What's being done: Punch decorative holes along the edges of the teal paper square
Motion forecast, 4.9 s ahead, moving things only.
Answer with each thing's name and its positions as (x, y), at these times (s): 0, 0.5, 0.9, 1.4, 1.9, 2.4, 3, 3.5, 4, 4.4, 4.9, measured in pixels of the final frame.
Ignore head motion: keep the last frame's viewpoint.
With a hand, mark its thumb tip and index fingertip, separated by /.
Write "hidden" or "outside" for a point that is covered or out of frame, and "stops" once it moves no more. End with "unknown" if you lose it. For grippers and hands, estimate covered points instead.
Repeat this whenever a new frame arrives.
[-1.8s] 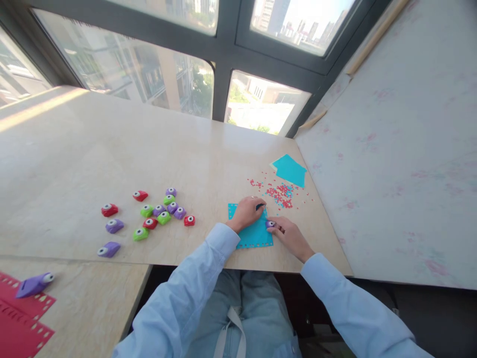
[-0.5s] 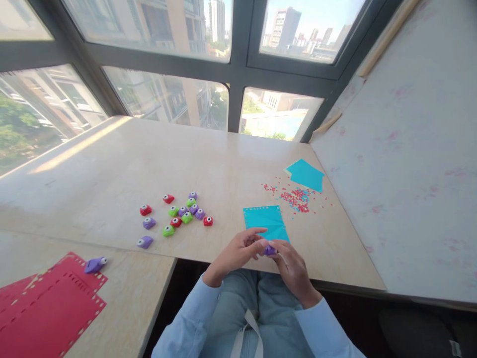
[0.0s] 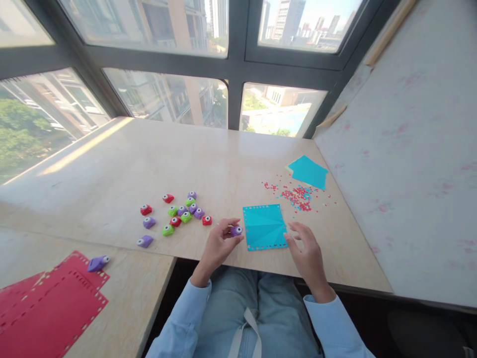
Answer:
small purple craft punch: (236, 231) (241, 234) (242, 234) (243, 232) (244, 230) stops
left hand: (245, 235)/(241, 221) (244, 238)/(246, 230) (247, 239)/(247, 230) (245, 236)/(244, 226) (241, 233)/(246, 228) (240, 231)/(244, 226) (242, 231)/(244, 226) (243, 232)/(245, 227) (245, 232)/(247, 227) (246, 231)/(247, 226) (243, 228)/(240, 221)
right hand: (288, 235)/(287, 225) (288, 236)/(291, 227) (290, 228)/(289, 223) (284, 225)/(283, 229) (281, 222)/(278, 222) (283, 221)/(280, 224) (281, 220)/(279, 224) (280, 218)/(279, 222) (279, 217)/(276, 221) (274, 216)/(273, 219) (276, 215)/(276, 222)

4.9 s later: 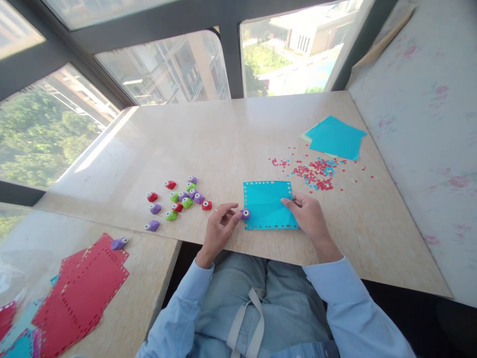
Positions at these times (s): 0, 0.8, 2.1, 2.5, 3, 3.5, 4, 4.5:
left hand: (240, 214)/(239, 206) (247, 217)/(239, 223) (249, 212)/(237, 218) (249, 211)/(237, 218) (250, 212)/(236, 217) (250, 213)/(237, 218) (249, 215)/(236, 214) (251, 213)/(236, 205)
right hand: (282, 198)/(284, 205) (282, 199)/(285, 207) (284, 197)/(286, 187) (292, 196)/(295, 184) (296, 195)/(296, 186) (297, 195)/(298, 186) (306, 200)/(307, 194) (308, 201)/(308, 195)

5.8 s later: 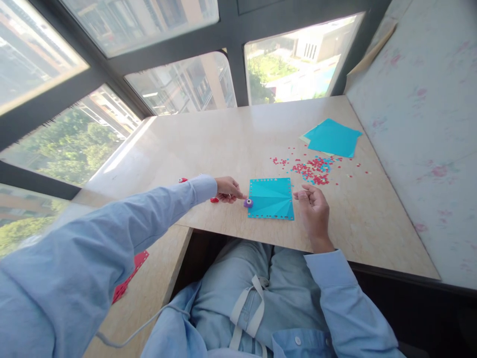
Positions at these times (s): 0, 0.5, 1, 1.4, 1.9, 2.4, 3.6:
small purple craft punch: (248, 203) (248, 201) (240, 200) (229, 193) (223, 188) stops
left hand: (247, 201)/(237, 195) (249, 212)/(254, 203) (239, 202)/(244, 198) (230, 197)/(233, 194) (251, 191)/(256, 180) (274, 209)/(271, 189) (276, 211)/(270, 189)
right hand: (301, 192)/(302, 187) (296, 193)/(298, 187) (284, 200)/(284, 193) (286, 199)/(285, 194) (301, 195)/(300, 191) (289, 197)/(288, 189) (286, 195)/(291, 183)

